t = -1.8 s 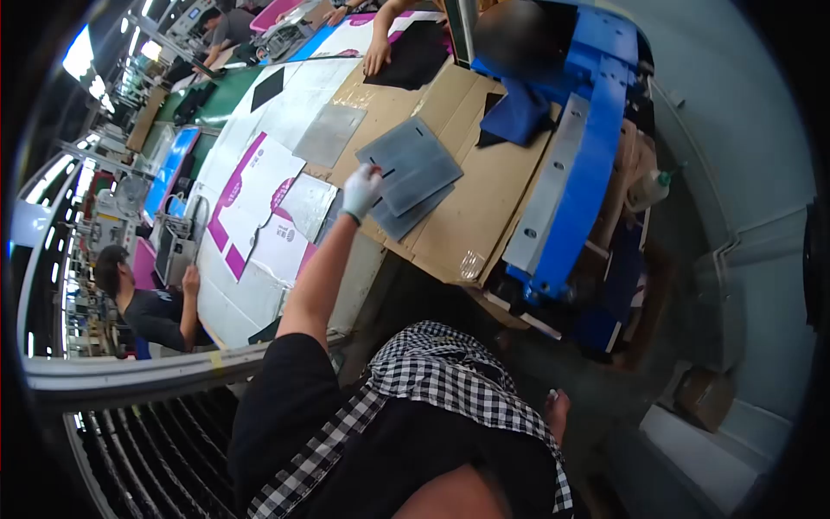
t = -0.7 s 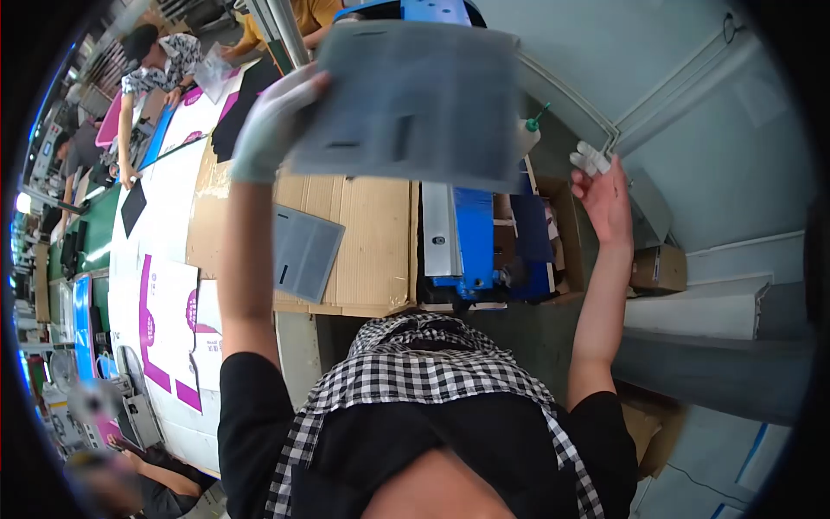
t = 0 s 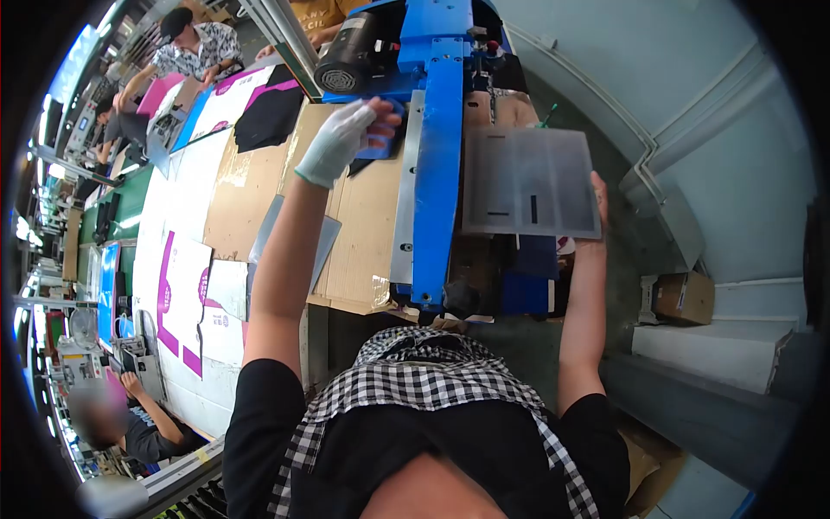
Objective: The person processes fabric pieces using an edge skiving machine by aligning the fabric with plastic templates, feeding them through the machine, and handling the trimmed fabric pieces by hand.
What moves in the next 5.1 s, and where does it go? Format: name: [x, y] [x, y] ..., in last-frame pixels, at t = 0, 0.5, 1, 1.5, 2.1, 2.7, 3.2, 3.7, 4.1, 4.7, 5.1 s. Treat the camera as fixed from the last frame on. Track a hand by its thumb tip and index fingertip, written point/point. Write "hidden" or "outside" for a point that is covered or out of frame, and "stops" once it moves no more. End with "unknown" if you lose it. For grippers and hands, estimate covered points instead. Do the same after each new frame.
translucent slotted template with black fabric: [529, 182] [446, 179] [351, 157] [559, 140] [500, 175] [389, 166] [100, 272] [172, 340] stops
translucent slotted template with black fabric: hidden hidden hidden hidden hidden hidden [178, 128] [254, 226] [251, 227] [280, 159] [560, 130]
left hand: [374, 103]/[389, 110] [381, 153]/[386, 170] [268, 150]/[289, 146] [461, 70]/[475, 89] [367, 137]/[376, 147] [327, 159]/[343, 164] [105, 286]/[103, 296] [235, 236]/[244, 240] [226, 229]/[234, 236] [208, 184]/[220, 165] [465, 159]/[468, 136]
right hand: [595, 175]/[573, 163] [551, 178]/[535, 179] [563, 165]/[542, 159] [656, 169]/[621, 139] [555, 174]/[528, 164] [598, 243]/[568, 231] [597, 257]/[575, 243] [602, 286]/[585, 274] [619, 297]/[601, 281] [603, 203]/[577, 184] [650, 186]/[623, 161]

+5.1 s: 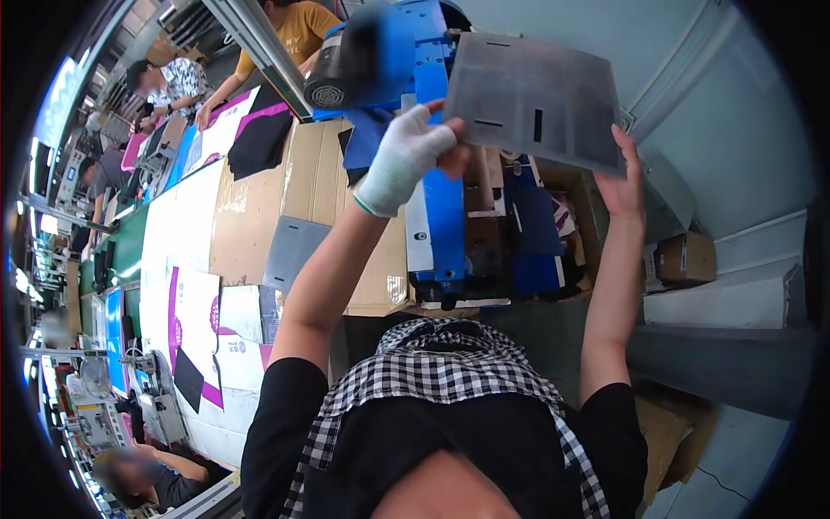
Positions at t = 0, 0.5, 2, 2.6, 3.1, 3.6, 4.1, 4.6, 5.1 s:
translucent slotted template with black fabric: [297, 256] [297, 256] [297, 256] [297, 256] [297, 256] [297, 256] [289, 265] [355, 131] [541, 160]
translucent slotted template with black fabric: [536, 104] [510, 161] [551, 129] [464, 166] [395, 161] [261, 166] [183, 178] stops
left hand: [459, 124]/[457, 111] [367, 146]/[381, 153] [398, 67]/[418, 91] [383, 144]/[382, 170] [304, 171]/[315, 174] [142, 175]/[138, 182] [265, 258]/[259, 253] [274, 137]/[291, 118] [427, 117]/[427, 119]
right hand: [625, 127]/[596, 113] [572, 168]/[553, 161] [626, 127]/[597, 111] [552, 159]/[517, 158] [574, 228]/[552, 221] [580, 252]/[564, 244] [588, 248]/[570, 240] [572, 147]/[534, 148] [606, 158]/[582, 149]

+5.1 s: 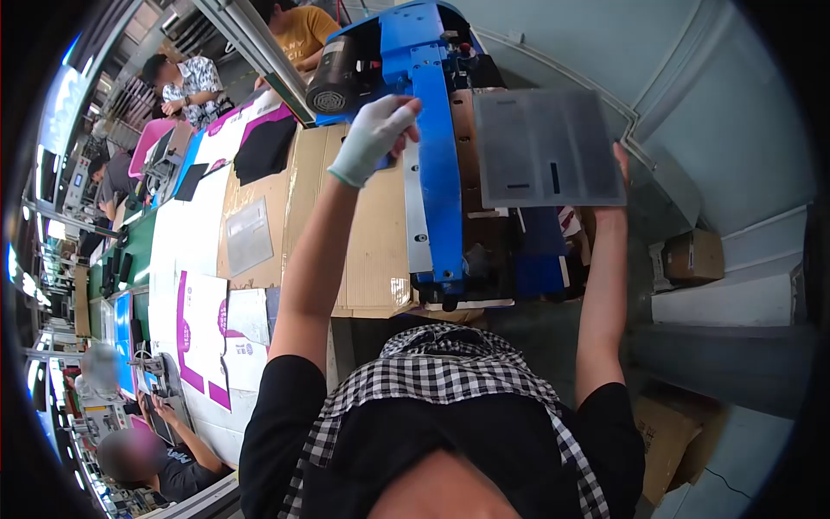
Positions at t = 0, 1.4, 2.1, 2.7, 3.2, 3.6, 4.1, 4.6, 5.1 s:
translucent slotted template with black fabric: [547, 148] [430, 100] [509, 164] [404, 170] [126, 282] [187, 380] stops
translucent slotted template with black fabric: hidden [308, 254] [308, 254] [308, 254] [308, 254] [308, 254] [296, 258] [494, 97] [549, 153]
left hand: [418, 104]/[420, 107] [334, 83]/[358, 82] [358, 138]/[373, 147] [351, 154]/[367, 160] [118, 308]/[120, 315] [229, 261]/[229, 263] [264, 256]/[263, 243] [382, 70]/[398, 62] [390, 95]/[402, 110]
right hand: [616, 144]/[590, 135] [564, 103]/[518, 106] [574, 158]/[543, 151] [588, 181]/[556, 176] [587, 182]/[563, 180] [596, 196]/[573, 193] [604, 187]/[582, 179] [623, 110]/[570, 97] [612, 145]/[589, 137]

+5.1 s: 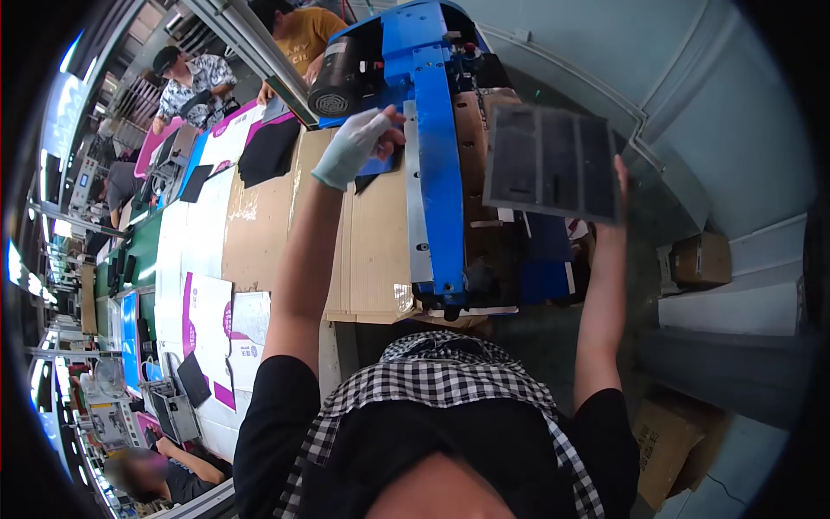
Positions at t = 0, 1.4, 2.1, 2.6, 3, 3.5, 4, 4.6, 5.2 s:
translucent slotted template with black fabric: [552, 163] [483, 111] [493, 173] [410, 170] [179, 231] [174, 276] [174, 276] [174, 276] hidden
black mesh fabric piece: hidden hidden [334, 174] [334, 174] [334, 174] [334, 174] [334, 176] [252, 150] [594, 229]
left hand: [390, 109]/[402, 123] [388, 60]/[412, 74] [375, 142]/[384, 162] [341, 176]/[357, 178] [142, 274]/[145, 272] [239, 207]/[240, 198] [307, 149]/[306, 141] [249, 90]/[264, 82] [654, 205]/[682, 143]
right hand: [616, 157]/[592, 149] [593, 104]/[546, 98] [557, 156]/[519, 151] [583, 190]/[552, 188] [592, 191]/[568, 187] [602, 217]/[582, 209] [655, 312]/[639, 296] [519, 85]/[503, 59] [695, 198]/[675, 156]

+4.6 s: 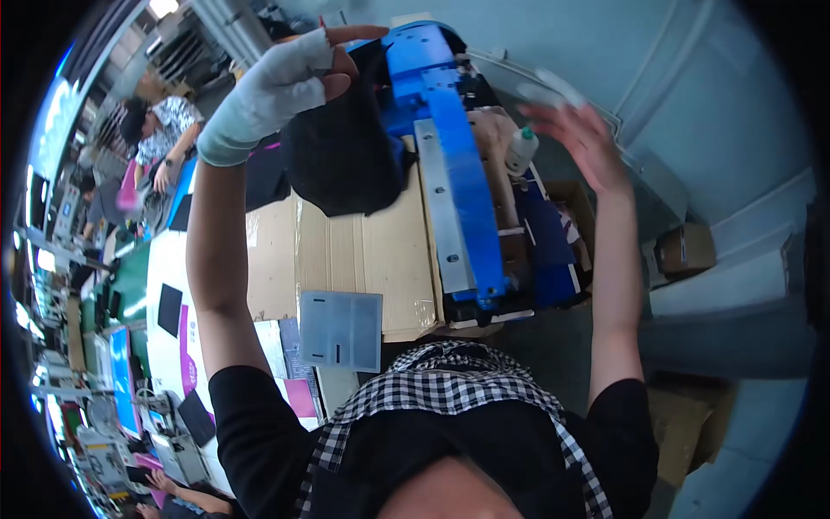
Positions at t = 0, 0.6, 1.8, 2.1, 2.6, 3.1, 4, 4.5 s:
black mesh fabric piece: [344, 143] [618, 222] [642, 204] [615, 231] [628, 251] [618, 278] [617, 317] [617, 297]
dark blue sheet: [545, 227] [545, 227] [545, 227] [545, 227] [545, 227] [545, 227] [521, 229] [530, 234]
left hand: [330, 82]/[341, 79] [676, 193]/[685, 146] [680, 183]/[692, 157] [571, 136]/[587, 128] [612, 208]/[628, 195] [610, 267]/[609, 260] [553, 251]/[552, 252] [560, 245]/[560, 242]
right hand: [565, 105]/[542, 82] [692, 188]/[673, 156] [711, 202]/[711, 165] [665, 204]/[664, 186] [645, 242]/[648, 233] [638, 265]/[641, 259] [638, 311]/[640, 306] [635, 296]/[635, 292]

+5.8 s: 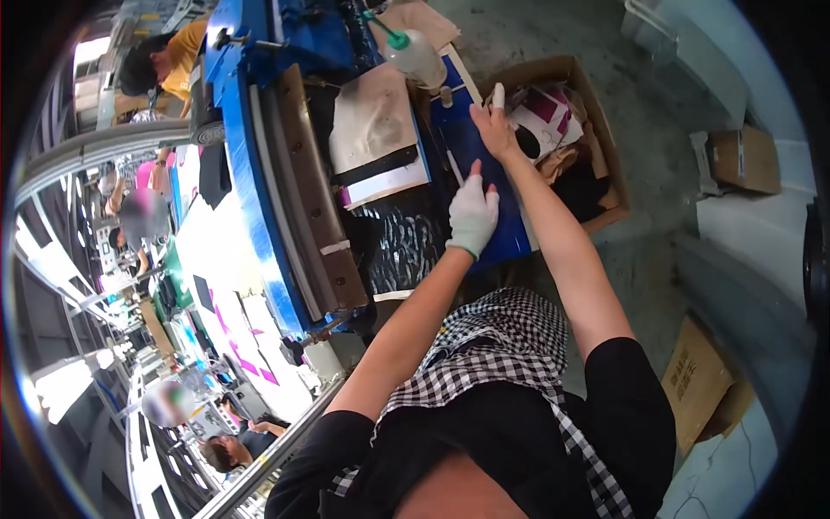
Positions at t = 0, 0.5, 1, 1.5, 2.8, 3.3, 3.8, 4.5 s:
translucent slotted template with black fabric: [302, 314] [302, 314] [310, 299] [314, 295] [316, 155] [401, 145] [317, 196] [227, 207]
left hand: [491, 189]/[476, 164] [380, 326]/[377, 312] [270, 323]/[267, 322] [283, 317]/[280, 315] [215, 280]/[215, 234] [211, 260]/[232, 255] [240, 234]/[265, 229] [154, 279]/[162, 253]
right hand: [474, 109]/[503, 89] [556, 94]/[574, 82] [580, 232]/[617, 221] [557, 288]/[582, 252] [314, 201]/[303, 178] [421, 148]/[387, 147] [410, 162]/[397, 156] [217, 264]/[216, 261]

